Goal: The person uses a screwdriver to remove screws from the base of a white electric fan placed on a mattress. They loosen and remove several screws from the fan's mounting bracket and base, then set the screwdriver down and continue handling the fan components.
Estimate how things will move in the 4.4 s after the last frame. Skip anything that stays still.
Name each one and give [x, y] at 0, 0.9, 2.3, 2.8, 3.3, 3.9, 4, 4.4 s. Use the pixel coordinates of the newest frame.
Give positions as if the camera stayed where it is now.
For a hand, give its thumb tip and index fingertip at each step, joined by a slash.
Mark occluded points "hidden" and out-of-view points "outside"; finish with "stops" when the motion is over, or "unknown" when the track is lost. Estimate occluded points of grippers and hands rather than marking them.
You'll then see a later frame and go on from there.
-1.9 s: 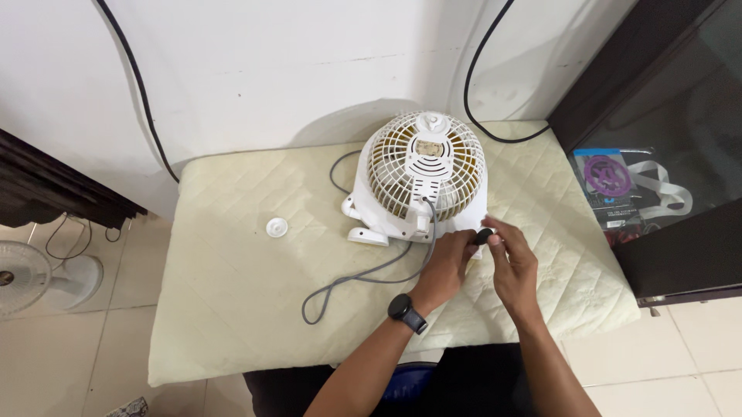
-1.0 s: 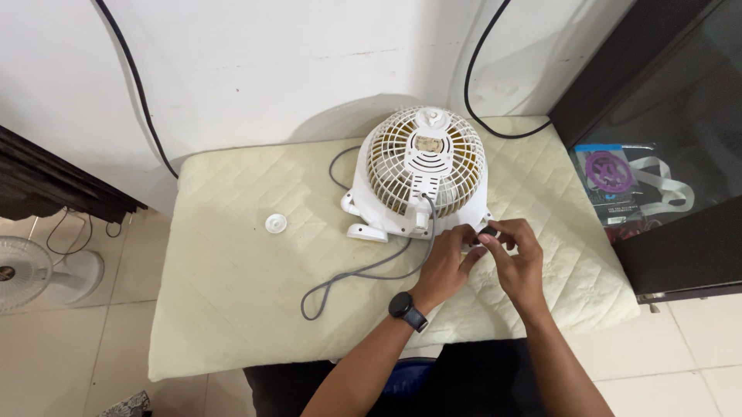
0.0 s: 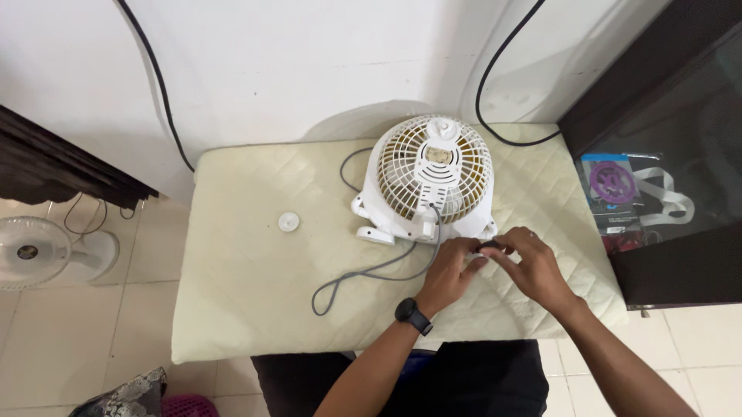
right hand: [485, 253]/[493, 242] [468, 248]/[457, 227] [481, 214]/[460, 218] [490, 216]/[460, 225] [487, 224]/[464, 226] [495, 211]/[472, 218] [489, 220]/[466, 220] [490, 212]/[468, 219]

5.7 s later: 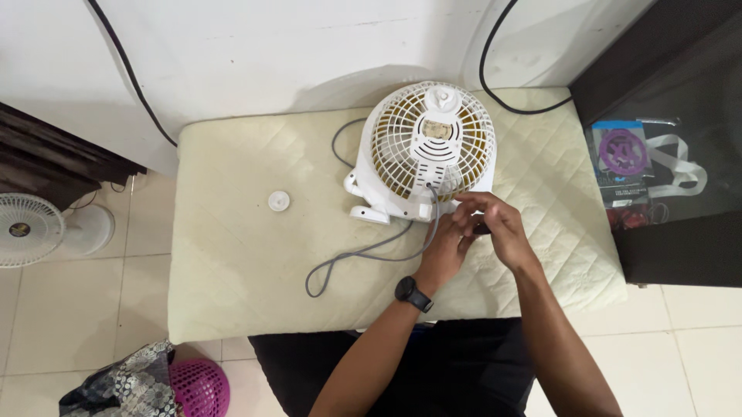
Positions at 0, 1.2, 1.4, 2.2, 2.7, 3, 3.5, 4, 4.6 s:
black-handled screwdriver: [480, 228] [478, 229] [478, 226] [481, 225] hidden hidden hidden hidden [531, 220]
left hand: [472, 238]/[474, 223] [472, 241]/[473, 223] [471, 239]/[473, 226] [459, 237]/[459, 222] [562, 331]/[581, 296] [596, 334]/[650, 289] [565, 302]/[589, 251] [361, 193]/[359, 182] [403, 241]/[392, 224]
right hand: [494, 204]/[458, 198] [500, 199]/[463, 206] [487, 196]/[459, 202] [490, 194]/[465, 201] [449, 235]/[454, 222] [460, 244]/[466, 234] [475, 239]/[465, 228] [485, 233]/[466, 221] [518, 228]/[525, 208]

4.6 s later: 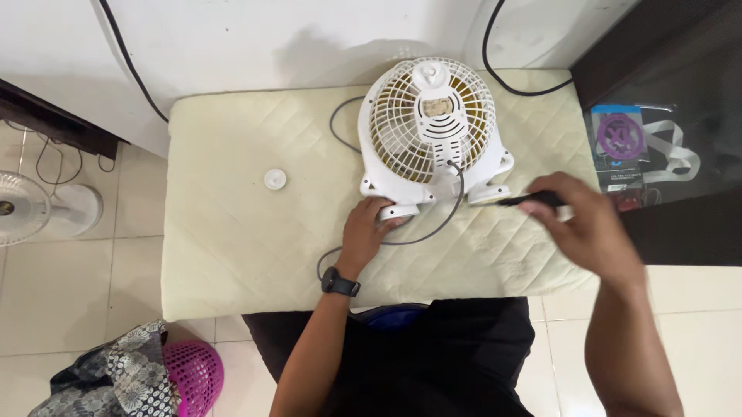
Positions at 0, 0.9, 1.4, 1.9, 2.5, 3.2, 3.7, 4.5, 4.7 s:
right hand: [520, 208]/[528, 188] [396, 224]/[399, 206] [368, 233]/[360, 222] [394, 185]/[383, 182] [388, 186]/[371, 190] [404, 227]/[401, 202] [403, 229]/[380, 202] [403, 224]/[383, 212] [398, 229]/[393, 202]

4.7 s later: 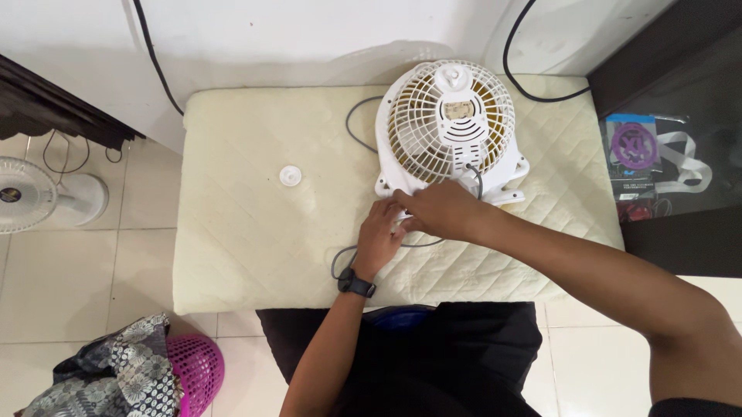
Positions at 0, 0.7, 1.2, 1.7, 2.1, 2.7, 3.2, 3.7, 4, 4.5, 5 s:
black-handled screwdriver: hidden [420, 204] [453, 189] [454, 191] [451, 193] [451, 198] hidden hidden hidden [470, 195] [530, 215]
right hand: [411, 231]/[407, 204] [421, 211]/[421, 200] [449, 198]/[450, 184] [449, 204]/[450, 189] [444, 206]/[447, 190] [454, 209]/[452, 191] [452, 207]/[449, 187] [461, 196]/[452, 182] [466, 199]/[444, 181] [474, 206]/[476, 188] [525, 216]/[532, 208]

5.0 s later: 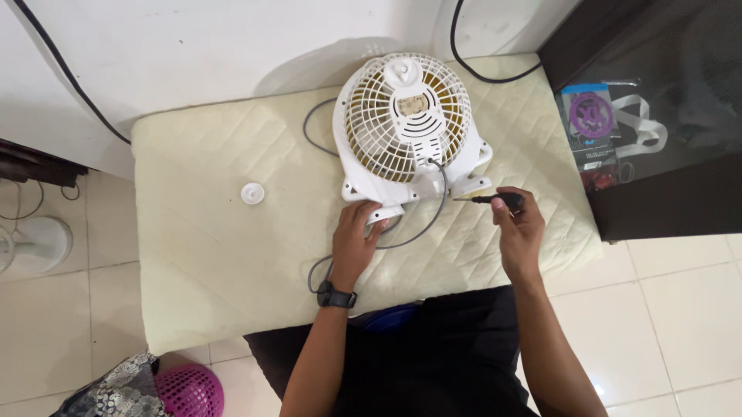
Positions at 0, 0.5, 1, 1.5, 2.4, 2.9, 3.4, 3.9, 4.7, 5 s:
black-handled screwdriver: [499, 199] [471, 184] [465, 185] [460, 182] [452, 183] [452, 178] [462, 170] [543, 180] [468, 198] [505, 182]
left hand: [387, 221]/[376, 203] [386, 221]/[375, 204] [385, 221]/[375, 203] [386, 221]/[375, 203] [384, 222]/[373, 203] [386, 220]/[375, 203] [385, 227]/[379, 202] [463, 224]/[448, 197] [356, 154]/[358, 147] [367, 184]/[371, 179]
right hand: [494, 201]/[500, 192] [466, 186]/[470, 175] [458, 189]/[462, 176] [453, 185]/[458, 172] [454, 189]/[452, 176] [452, 181]/[455, 169] [466, 170]/[474, 157] [547, 185]/[554, 172] [480, 199]/[481, 187] [519, 182]/[522, 171]

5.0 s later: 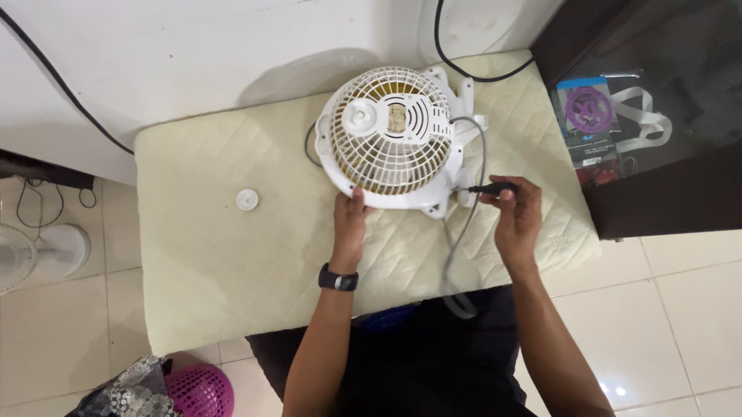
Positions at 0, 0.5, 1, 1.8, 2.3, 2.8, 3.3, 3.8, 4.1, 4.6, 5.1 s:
black-handled screwdriver: [493, 189] [427, 214] [390, 205] [374, 206] [376, 208] [374, 207] [366, 204] [368, 202] [362, 205] [360, 213] [364, 201]
left hand: [357, 190]/[363, 184] [367, 208]/[357, 202] [342, 191]/[346, 181] [345, 194]/[346, 177] [344, 195]/[344, 177] [345, 195]/[346, 177] [345, 197]/[348, 181] [345, 196]/[347, 180] [344, 196]/[345, 180] [347, 197]/[351, 182] [342, 195]/[344, 178]
right hand: [506, 190]/[510, 177] [440, 218]/[440, 201] [397, 212]/[395, 197] [380, 215]/[375, 197] [383, 218]/[378, 200] [381, 215]/[373, 199] [384, 210]/[365, 199] [366, 210]/[362, 194] [369, 214]/[356, 200] [366, 225]/[356, 220] [371, 213]/[359, 190]

